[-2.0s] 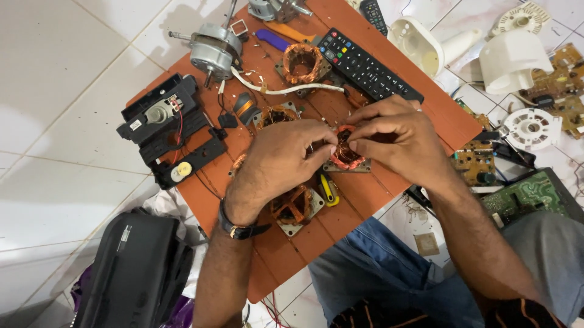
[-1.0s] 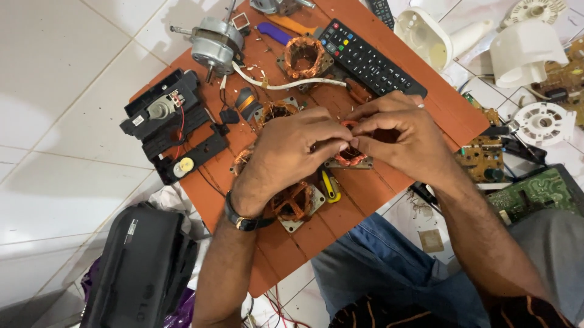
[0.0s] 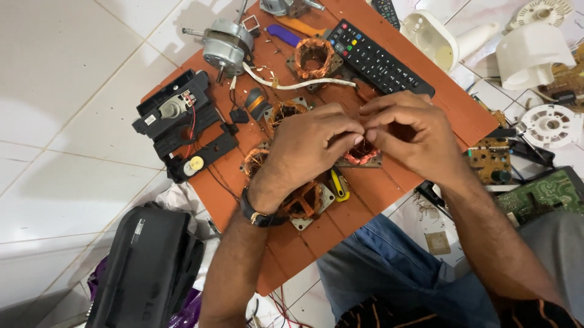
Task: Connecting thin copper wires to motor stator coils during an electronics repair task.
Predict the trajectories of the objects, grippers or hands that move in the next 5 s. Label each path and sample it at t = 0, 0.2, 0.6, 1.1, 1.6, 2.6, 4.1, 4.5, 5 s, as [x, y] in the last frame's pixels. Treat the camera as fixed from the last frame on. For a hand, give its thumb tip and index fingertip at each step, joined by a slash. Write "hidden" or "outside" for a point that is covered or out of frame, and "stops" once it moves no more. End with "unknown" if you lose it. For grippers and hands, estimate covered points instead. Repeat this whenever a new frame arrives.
left hand: [356, 139]/[359, 131] [355, 139]/[356, 134] [356, 138]/[359, 134] [351, 137]/[357, 132] [354, 136]/[356, 134] [352, 135]/[356, 132] [342, 141]/[346, 137] [344, 139]/[348, 134] [344, 140]/[347, 132]
right hand: [369, 137]/[368, 130] [366, 150]/[376, 139] [367, 145]/[376, 142] [365, 134]/[363, 125] [364, 135]/[367, 133] [370, 133]/[366, 129] [368, 138]/[367, 136] [364, 137]/[363, 132] [363, 137]/[364, 135]

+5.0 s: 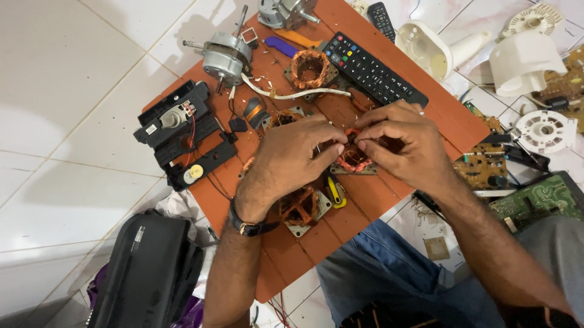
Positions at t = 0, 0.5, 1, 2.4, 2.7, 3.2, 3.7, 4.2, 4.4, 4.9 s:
thin copper wire: [350, 143] [349, 150] [350, 154] [354, 140] [348, 141] [354, 137] [358, 134] [359, 131] [360, 131] [362, 127]
left hand: [338, 147]/[342, 140] [338, 160]/[343, 150] [338, 163]/[342, 156] [347, 140]/[341, 135] [345, 139]/[337, 137] [343, 149]/[345, 143] [343, 153]/[349, 143] [346, 152]/[354, 140] [348, 155]/[356, 142] [348, 153]/[364, 132]
right hand: [357, 145]/[358, 142] [358, 148]/[358, 146] [357, 147]/[357, 145] [359, 150]/[352, 141] [346, 154]/[346, 150] [359, 132]/[359, 131] [362, 128]/[361, 126] [362, 126]/[360, 123] stops

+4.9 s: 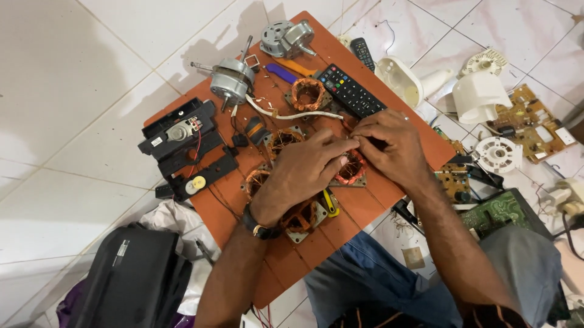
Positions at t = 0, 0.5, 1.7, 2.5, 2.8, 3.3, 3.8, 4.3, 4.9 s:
thin copper wire: [353, 138] [353, 141] [357, 161] [357, 164] [358, 159] [358, 159] [365, 150] [358, 143] [355, 142]
left hand: [343, 159]/[355, 143] [345, 161]/[353, 147] [343, 158]/[347, 153] [345, 160]/[349, 154] [345, 159]/[353, 151] [348, 164]/[356, 153] [347, 163]/[354, 149] stops
right hand: [356, 136]/[352, 136] [354, 139]/[356, 139] [361, 162]/[362, 164] [361, 167]/[361, 168] [362, 166]/[361, 166] [359, 162]/[357, 163] [371, 151]/[371, 153] [364, 137]/[364, 138] [362, 136]/[363, 137]

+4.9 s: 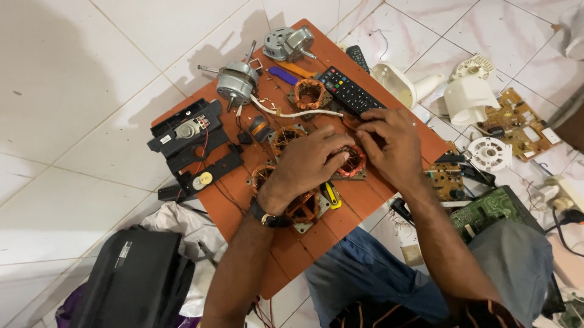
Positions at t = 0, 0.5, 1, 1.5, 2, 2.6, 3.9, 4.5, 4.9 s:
thin copper wire: [355, 136] [363, 140] [365, 141] [364, 140] [364, 140] [366, 139] [363, 142] stops
left hand: [347, 153]/[355, 140] [347, 152]/[361, 142] [348, 154]/[357, 147] [348, 153]/[354, 146] [349, 153]/[352, 146] [347, 153]/[354, 145] [348, 153]/[350, 150] stops
right hand: [361, 130]/[362, 131] [368, 139]/[369, 141] stops

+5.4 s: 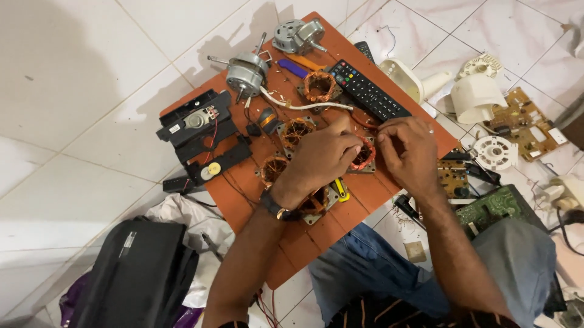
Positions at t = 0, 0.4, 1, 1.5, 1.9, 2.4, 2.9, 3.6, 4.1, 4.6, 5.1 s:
thin copper wire: [370, 138] [371, 140] [367, 157] [360, 157] [358, 153] [359, 151] [358, 149] [362, 148] [356, 155] [354, 152] hidden
right hand: [380, 132]/[381, 138] [383, 134]/[384, 140] [383, 164]/[380, 164] [360, 166]/[364, 160] [356, 166]/[363, 153] [362, 158]/[367, 147] [359, 157]/[366, 147] [368, 153]/[367, 148] [360, 169]/[358, 161] [356, 186]/[354, 164] [418, 213]/[413, 205]

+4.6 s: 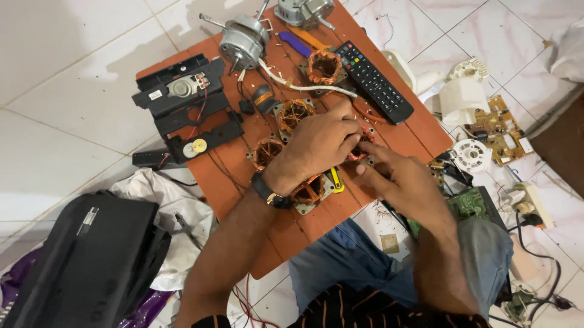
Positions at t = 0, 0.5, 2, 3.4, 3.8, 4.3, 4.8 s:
left hand: [361, 137]/[355, 136] [361, 138]/[360, 141] [352, 129]/[356, 124] [342, 122]/[351, 115] [337, 119]/[346, 111] [334, 118]/[341, 112] [339, 125]/[346, 116]
right hand: [361, 172]/[359, 149] [410, 205]/[405, 196] [378, 243]/[381, 241] [369, 249]/[369, 246] [367, 251]/[372, 247] [469, 278]/[464, 283] outside

